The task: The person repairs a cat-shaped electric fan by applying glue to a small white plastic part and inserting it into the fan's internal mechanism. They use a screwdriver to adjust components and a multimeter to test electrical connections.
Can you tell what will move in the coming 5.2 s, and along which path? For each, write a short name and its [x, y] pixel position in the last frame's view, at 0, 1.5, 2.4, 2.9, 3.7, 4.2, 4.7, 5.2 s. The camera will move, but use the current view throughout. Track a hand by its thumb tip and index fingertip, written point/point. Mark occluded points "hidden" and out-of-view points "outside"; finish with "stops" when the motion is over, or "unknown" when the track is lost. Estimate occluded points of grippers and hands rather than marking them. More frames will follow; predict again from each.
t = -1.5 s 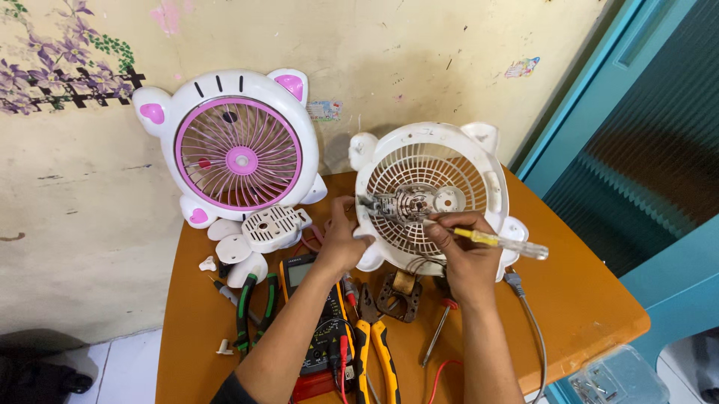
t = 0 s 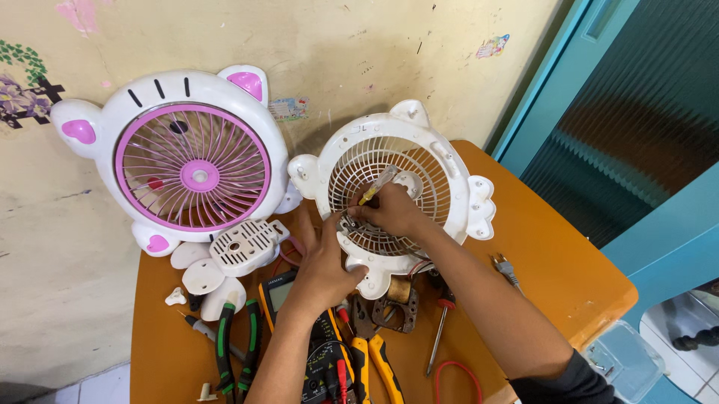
clear and yellow tester screwdriver: [375, 187] [372, 192] [355, 202] [360, 184] [351, 181] [351, 190] [355, 183] [350, 180]
left hand: [364, 270]/[334, 208] [358, 260]/[334, 204] [361, 211]/[354, 192] [359, 193]/[357, 187] [353, 213]/[347, 172] [346, 212]/[338, 178] [356, 241]/[335, 181] [375, 239]/[329, 180]
right hand: [352, 213]/[356, 209] [351, 213]/[355, 204] [354, 217]/[350, 199] [373, 190]/[366, 171] [348, 187]/[346, 165] [349, 190]/[345, 173] [352, 190]/[354, 178] [338, 183]/[344, 172]

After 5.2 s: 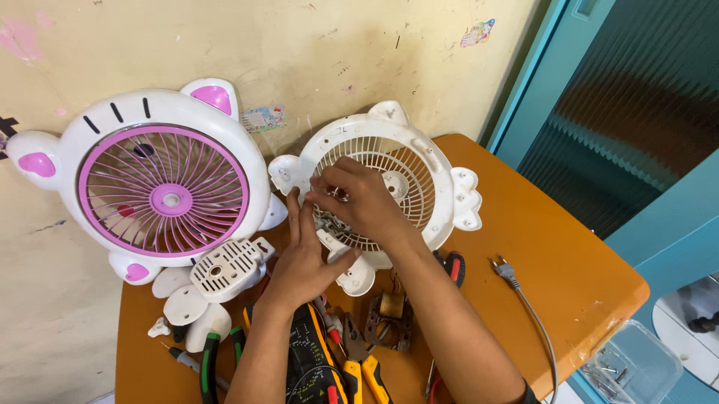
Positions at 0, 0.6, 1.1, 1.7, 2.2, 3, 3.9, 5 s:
left hand: [358, 253]/[307, 193] [335, 246]/[310, 200] [327, 242]/[316, 195] stops
right hand: [313, 198]/[319, 185] [317, 200]/[311, 185] [325, 184]/[327, 173] [326, 181]/[336, 173] [324, 183]/[339, 175] [314, 184]/[329, 175] stops

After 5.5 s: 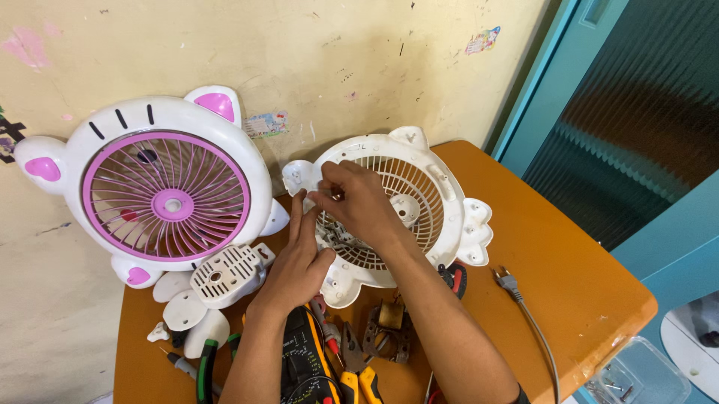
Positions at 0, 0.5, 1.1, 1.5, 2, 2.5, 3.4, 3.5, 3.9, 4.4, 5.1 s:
white rear fan housing with grille: [386, 211] [386, 213] [385, 212] [386, 213] [388, 213] [387, 213] [386, 214] [384, 214] [384, 215] [380, 211] [368, 205]
left hand: [326, 252]/[314, 203] [326, 252]/[316, 202] [324, 253]/[313, 204] [325, 254]/[312, 202] [327, 253]/[316, 204] [327, 251]/[316, 202] [326, 252]/[314, 204] [326, 252]/[314, 206] [325, 255]/[298, 199] [328, 253]/[301, 215] [317, 246]/[299, 198]
right hand: [313, 195]/[331, 190] [319, 197]/[333, 191] [312, 197]/[325, 189] [314, 195]/[332, 188] [317, 192]/[334, 188] [313, 195]/[334, 190] [313, 194]/[332, 191] [314, 192]/[333, 190] [312, 213]/[317, 192] [334, 221]/[341, 218] [334, 239]/[328, 221]

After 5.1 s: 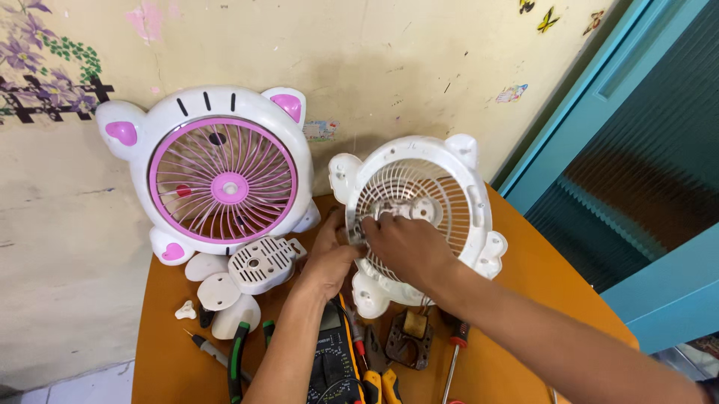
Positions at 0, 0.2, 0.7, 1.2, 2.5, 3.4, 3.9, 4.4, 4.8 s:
white rear fan housing with grille: [416, 219] [428, 211] [427, 209] [429, 215] [409, 222] [423, 256] [426, 250] stops
clear and yellow tester screwdriver: hidden hidden [388, 235] [391, 234] [371, 215] [381, 228] [386, 228] stops
left hand: [366, 249]/[349, 203] [372, 242]/[357, 193] [371, 250]/[357, 204] [367, 249]/[368, 215] [354, 231]/[356, 215] [358, 244]/[353, 254] [372, 253]/[374, 220] [376, 254]/[373, 239] [376, 254]/[370, 241]
right hand: [385, 244]/[382, 226] [401, 249]/[402, 232] [389, 254]/[401, 247] [395, 240]/[395, 245] [371, 214]/[364, 194] [383, 226]/[378, 211] [391, 221]/[387, 212] [380, 226]/[387, 218] [384, 224]/[394, 219]

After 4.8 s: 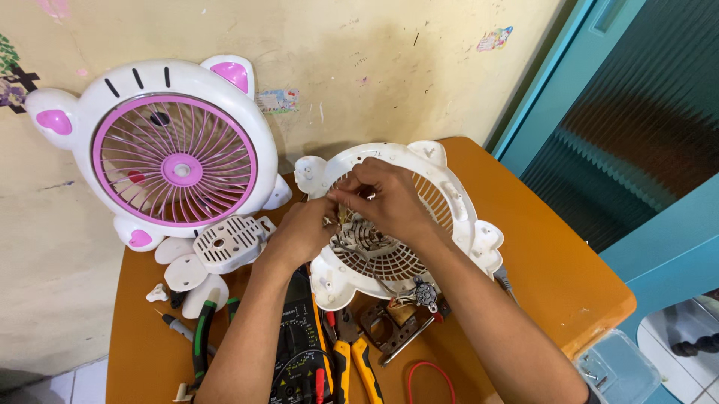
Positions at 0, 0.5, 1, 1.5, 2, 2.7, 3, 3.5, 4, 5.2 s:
clear and yellow tester screwdriver: [343, 206] [344, 205] [346, 209] [340, 204] [338, 201] [338, 203] [343, 203] [393, 200] [355, 231] [233, 370]
left hand: [338, 230]/[333, 217] [335, 231]/[335, 217] [329, 230]/[336, 219] [333, 230]/[334, 222] [326, 224]/[335, 218] [324, 226]/[329, 217] [334, 229]/[339, 208] [357, 244]/[349, 213] [318, 311]/[306, 264] outside/[164, 392]
right hand: [336, 198]/[347, 192] [332, 195]/[349, 194] [344, 198]/[357, 195] [327, 192]/[349, 190] [337, 200]/[339, 198] [335, 193]/[350, 191] [347, 187]/[354, 180] [417, 173]/[418, 165] [384, 183]/[381, 166] [203, 403]/[211, 373]

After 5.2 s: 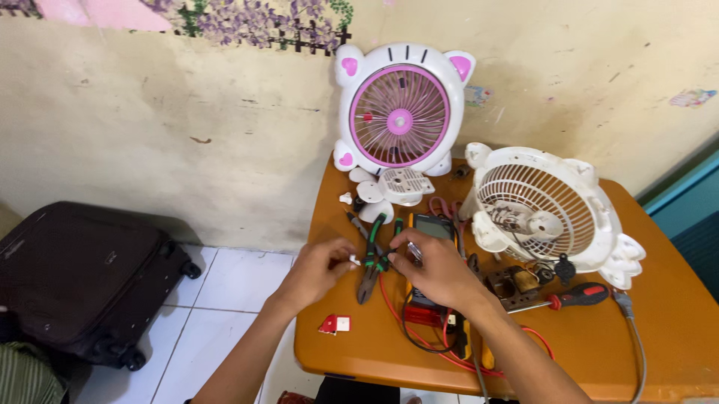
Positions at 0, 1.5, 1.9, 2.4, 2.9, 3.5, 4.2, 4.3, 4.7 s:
clear and yellow tester screwdriver: [412, 250] [571, 198] [564, 197] [589, 191] [583, 193] [588, 185] [580, 180] stops
small white plastic part: [354, 260] hidden hidden [525, 189] [519, 191] [526, 184] [519, 176] stops
left hand: [353, 267]/[352, 253] [525, 202]/[518, 204] [505, 199]/[509, 201] [527, 197]/[529, 185] [515, 191]/[528, 181] [518, 180]/[530, 172] [519, 170]/[521, 166] [519, 168]/[519, 166] [519, 167]/[524, 162]
right hand: [391, 260]/[395, 248] [572, 190]/[568, 190] [570, 193]/[565, 197] [599, 190]/[600, 181] [591, 197]/[605, 185] [603, 187]/[616, 175] [621, 187]/[629, 172] stops

